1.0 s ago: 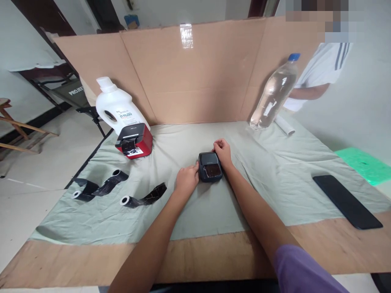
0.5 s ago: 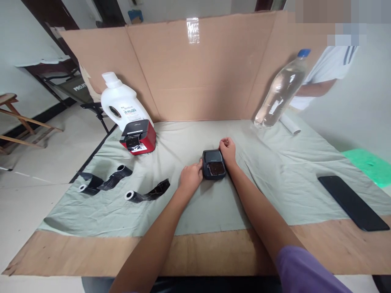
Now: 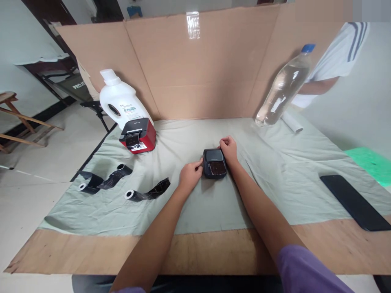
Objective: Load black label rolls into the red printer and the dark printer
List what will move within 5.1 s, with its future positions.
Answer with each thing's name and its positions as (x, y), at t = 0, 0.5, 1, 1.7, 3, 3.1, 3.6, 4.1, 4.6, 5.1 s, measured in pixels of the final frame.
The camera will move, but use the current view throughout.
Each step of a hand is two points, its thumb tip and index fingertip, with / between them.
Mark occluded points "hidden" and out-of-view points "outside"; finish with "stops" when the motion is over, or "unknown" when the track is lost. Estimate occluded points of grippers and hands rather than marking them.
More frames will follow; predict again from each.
black label roll: hidden hidden hidden hidden hidden (216, 166) (216, 166) (218, 166) (143, 160) (105, 193)
left hand: (200, 167)/(204, 159) (199, 163)/(201, 155) (199, 166)/(203, 157) (200, 167)/(204, 158) (197, 163)/(203, 149) (198, 162)/(203, 148) (203, 152)/(208, 142) (216, 155)/(222, 150) (134, 163)/(131, 156) (105, 196)/(99, 187)
right hand: (221, 142)/(222, 141) (221, 141)/(223, 140) (223, 138)/(223, 140) (228, 135)/(224, 140) (229, 134)/(224, 138) stops

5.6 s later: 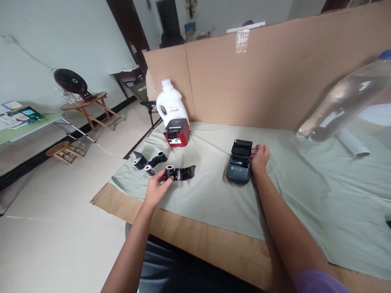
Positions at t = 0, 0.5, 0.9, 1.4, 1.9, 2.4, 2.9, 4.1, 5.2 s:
dark label printer: (239, 164) (239, 164) (239, 164) (239, 164) (239, 164) (237, 165) (238, 169) (239, 171) (332, 160)
black label roll: (176, 173) (223, 153) (226, 160) (239, 166) (238, 167) (237, 171) (239, 175) hidden hidden
left hand: (172, 176)/(171, 168) (221, 150)/(221, 149) (225, 160)/(220, 151) (242, 181)/(244, 175) (240, 182)/(243, 182) (242, 187)/(237, 194) (241, 194)/(240, 198) (229, 167)/(226, 160) (323, 157)/(313, 150)
right hand: (261, 143)/(257, 147) (234, 148)/(230, 145) (229, 159)/(224, 158) (244, 158)/(237, 155) (240, 160)/(237, 159) (249, 146)/(246, 144) (248, 160)/(245, 157) (253, 170)/(246, 166) (326, 173)/(344, 161)

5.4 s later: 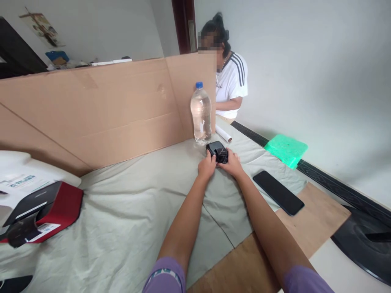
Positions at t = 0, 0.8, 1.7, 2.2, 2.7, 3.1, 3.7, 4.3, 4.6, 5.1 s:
red printer with black lid: (44, 213) (44, 213) (47, 212) (128, 210) (142, 207) (141, 208) (142, 207) stops
left hand: (214, 156)/(207, 150) (132, 268)/(145, 255) (6, 222)/(10, 208) (96, 237)/(88, 214) (113, 234)/(108, 210) (115, 243)/(108, 217) (122, 242)/(117, 223) (124, 240)/(119, 226) (125, 237)/(121, 225) (121, 242)/(119, 224)
right hand: (216, 163)/(224, 148) (203, 169)/(204, 160) unknown

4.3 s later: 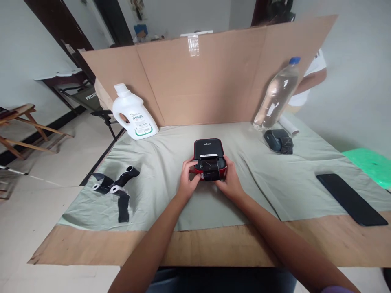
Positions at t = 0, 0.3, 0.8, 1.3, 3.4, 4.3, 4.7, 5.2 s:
black label roll: (122, 198) (122, 198) (122, 198) (122, 198) (117, 191) (176, 167) (198, 157) (206, 157)
left hand: (199, 174)/(198, 164) (197, 173)/(197, 164) (195, 175)/(198, 162) (199, 155)/(204, 153) (120, 197)/(119, 187) (181, 156)/(177, 148) (201, 152)/(194, 138) (203, 175)/(207, 162)
right hand: (214, 177)/(223, 155) (213, 177)/(223, 156) (214, 176)/(225, 154) (214, 176)/(221, 156) (212, 175)/(221, 155) (193, 157)/(184, 148) (205, 152)/(201, 147) (212, 151)/(210, 147)

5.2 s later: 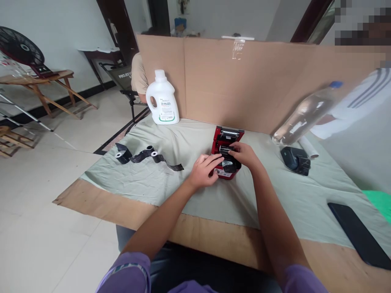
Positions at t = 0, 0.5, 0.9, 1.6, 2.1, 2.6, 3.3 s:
left hand: (217, 171)/(224, 160) (221, 168)/(227, 165) (221, 170)/(228, 167) (216, 151)/(215, 141) (215, 149)/(214, 142) (215, 151)/(214, 142) (213, 150)/(214, 146)
right hand: (229, 151)/(227, 148) (236, 144)/(235, 143) (241, 143)/(239, 142) (237, 157)/(240, 151) (239, 155)/(239, 155) (238, 158)/(241, 153) (239, 160)/(238, 155)

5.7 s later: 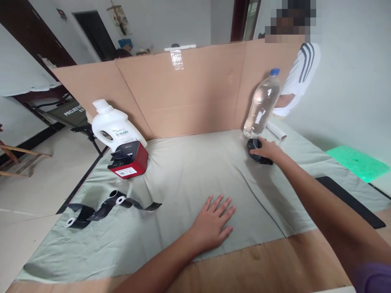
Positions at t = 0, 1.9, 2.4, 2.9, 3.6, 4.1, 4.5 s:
dark label printer: (258, 151) (209, 174) stops
right hand: (248, 148)/(257, 137) (223, 156)/(220, 160) (222, 156)/(220, 160) (220, 156)/(217, 160) (217, 158)/(214, 163) (216, 160)/(212, 162) (217, 160)/(213, 159)

